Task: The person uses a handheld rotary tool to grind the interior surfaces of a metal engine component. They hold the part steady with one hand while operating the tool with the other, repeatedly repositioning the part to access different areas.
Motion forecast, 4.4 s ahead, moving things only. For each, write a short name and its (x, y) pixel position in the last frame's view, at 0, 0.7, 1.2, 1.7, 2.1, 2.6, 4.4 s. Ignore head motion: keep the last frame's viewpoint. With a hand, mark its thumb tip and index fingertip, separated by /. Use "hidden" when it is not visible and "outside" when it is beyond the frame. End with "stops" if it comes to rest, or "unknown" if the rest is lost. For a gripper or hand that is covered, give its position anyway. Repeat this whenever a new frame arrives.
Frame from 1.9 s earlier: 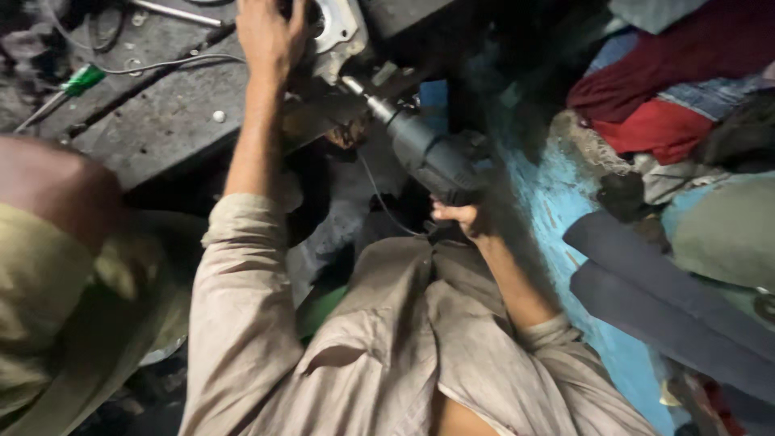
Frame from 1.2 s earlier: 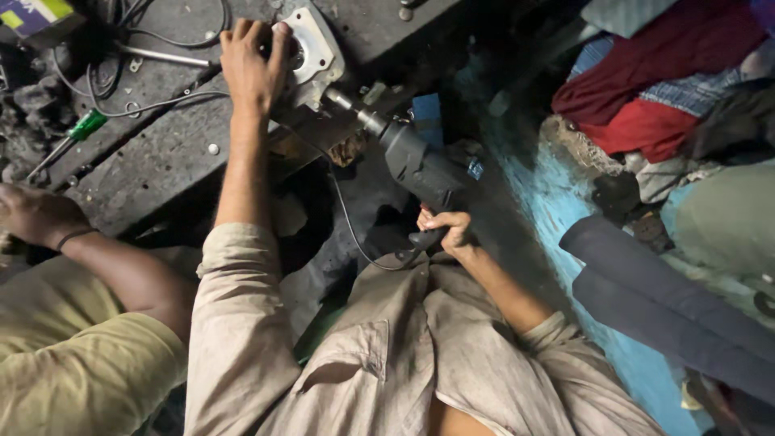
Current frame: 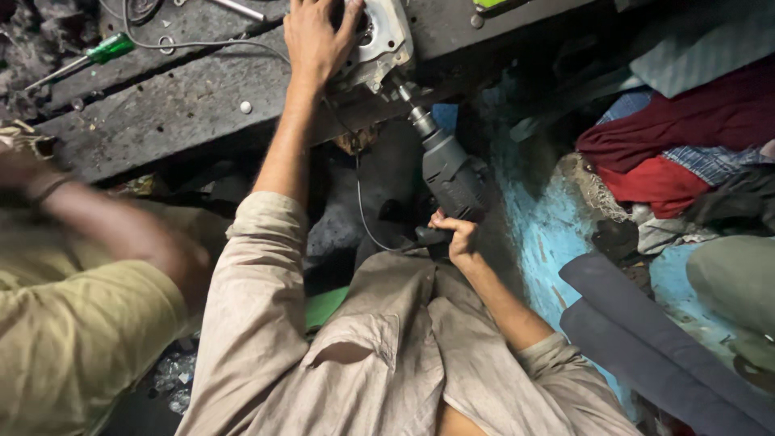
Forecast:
grey corded electric drill: (448, 172) (444, 173) (452, 170) (457, 165) (458, 166) (457, 164) (476, 114)
left hand: (358, 4)/(340, 0) (354, 1)/outside (360, 11)/(342, 15) (363, 15)/(343, 17) (367, 11)/(350, 4) stops
right hand: (438, 220)/(440, 217) (444, 226)/(443, 223) (461, 224)/(452, 220) (459, 212)/(455, 212) (457, 215)/(455, 216) (456, 216)/(452, 210) (521, 164)/(517, 104)

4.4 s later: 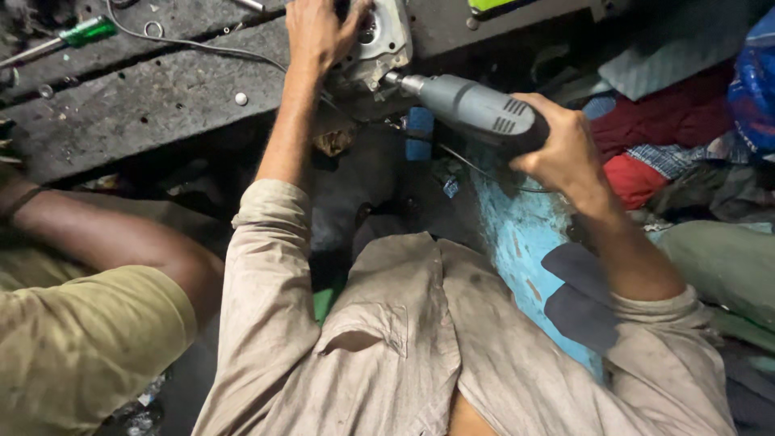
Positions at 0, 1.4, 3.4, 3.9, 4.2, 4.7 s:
grey corded electric drill: (475, 109) (435, 147) (439, 139) (455, 178) (437, 163) (461, 140)
right hand: (514, 159)/(514, 100) (485, 199)/(463, 125) (501, 188)/(476, 118) (463, 232)/(477, 194) (444, 215)/(451, 191) (479, 191)/(473, 187)

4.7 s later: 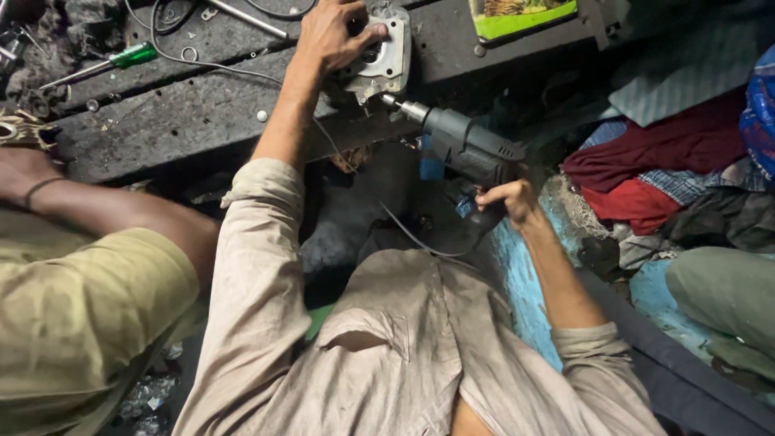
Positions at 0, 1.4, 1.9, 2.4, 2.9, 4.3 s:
grey corded electric drill: (469, 144) (438, 169) (421, 164) (490, 196) (443, 150) (456, 182)
left hand: (385, 30)/(365, 11) (367, 31)/(341, 30) (367, 30)/(342, 33) (376, 34)/(353, 28) (375, 35)/(351, 30) (369, 35)/(346, 23)
right hand: (486, 194)/(481, 191) (468, 220)/(473, 157) (463, 223)/(454, 149) (499, 244)/(515, 196) (473, 205)/(476, 140) (457, 229)/(464, 222)

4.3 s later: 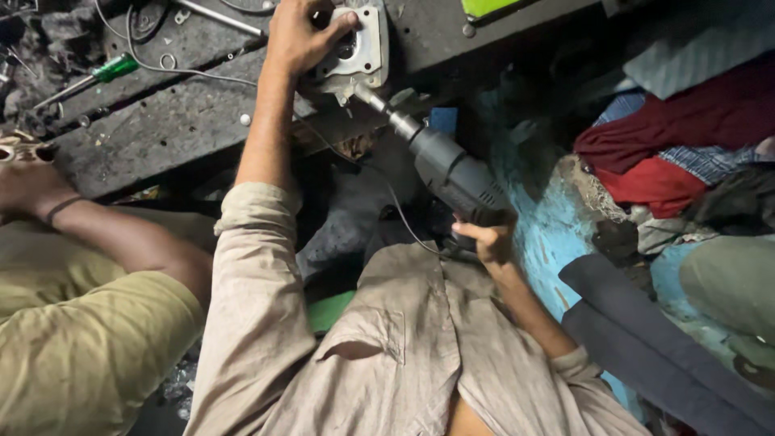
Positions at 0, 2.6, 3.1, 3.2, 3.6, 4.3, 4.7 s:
grey corded electric drill: (454, 173) (410, 166) (382, 161) (385, 154) (549, 216) (516, 196) (450, 164)
metal engine cylinder head: (348, 48) (354, 39) (351, 34) (350, 29) (350, 24) (359, 34) (364, 40)
left hand: (354, 19)/(330, 5) (353, 11)/outside (350, 2)/outside (347, 1)/outside (409, 26)/(400, 8) unknown
right hand: (457, 223)/(464, 215) (451, 217)/(444, 148) (425, 221)/(418, 141) (434, 215)/(427, 138) (552, 272)/(560, 244) (525, 254)/(533, 225) (474, 216)/(487, 152)

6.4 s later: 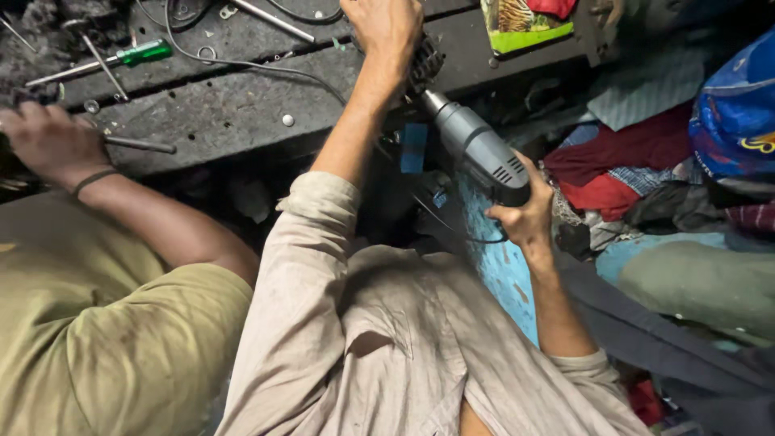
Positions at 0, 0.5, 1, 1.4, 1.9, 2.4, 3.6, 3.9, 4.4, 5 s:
grey corded electric drill: (480, 150) (471, 109) (542, 114) (515, 160) (453, 158) (460, 130) (466, 127) (484, 162) (452, 167) (469, 136)
right hand: (487, 205)/(506, 148) (541, 147)/(503, 80) (570, 173)/(570, 136) (534, 212)/(535, 179) (471, 203)/(476, 153) (512, 159)/(491, 105) (504, 157)/(500, 135) (519, 204)/(503, 169) (473, 210)/(467, 192) (506, 177)/(494, 161)

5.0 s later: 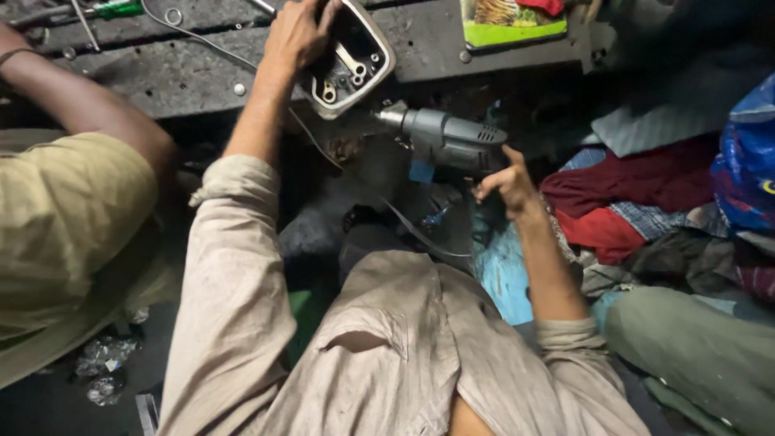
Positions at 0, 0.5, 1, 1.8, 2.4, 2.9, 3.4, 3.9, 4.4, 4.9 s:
grey corded electric drill: (454, 140) (443, 165) (428, 137) (439, 158) (389, 157) (454, 165) (434, 155) (451, 138) (412, 157) (375, 158)
metal engine cylinder head: (349, 58) (352, 48) (355, 50) (354, 43) (352, 43) (348, 43) (355, 39) (355, 38) (351, 46) (351, 48)
left hand: (336, 1)/outside outside outside outside outside outside (316, 3)/(305, 10) (313, 3)/(306, 10) outside/(306, 4) outside/(306, 10)
right hand: (487, 188)/(479, 170) (455, 221)/(457, 190) (464, 182)/(456, 125) (456, 214)/(467, 159) (421, 208)/(408, 136) (473, 214)/(482, 159) (456, 192)/(464, 145) (473, 183)/(479, 131) (435, 202)/(440, 143) (406, 213)/(397, 140)

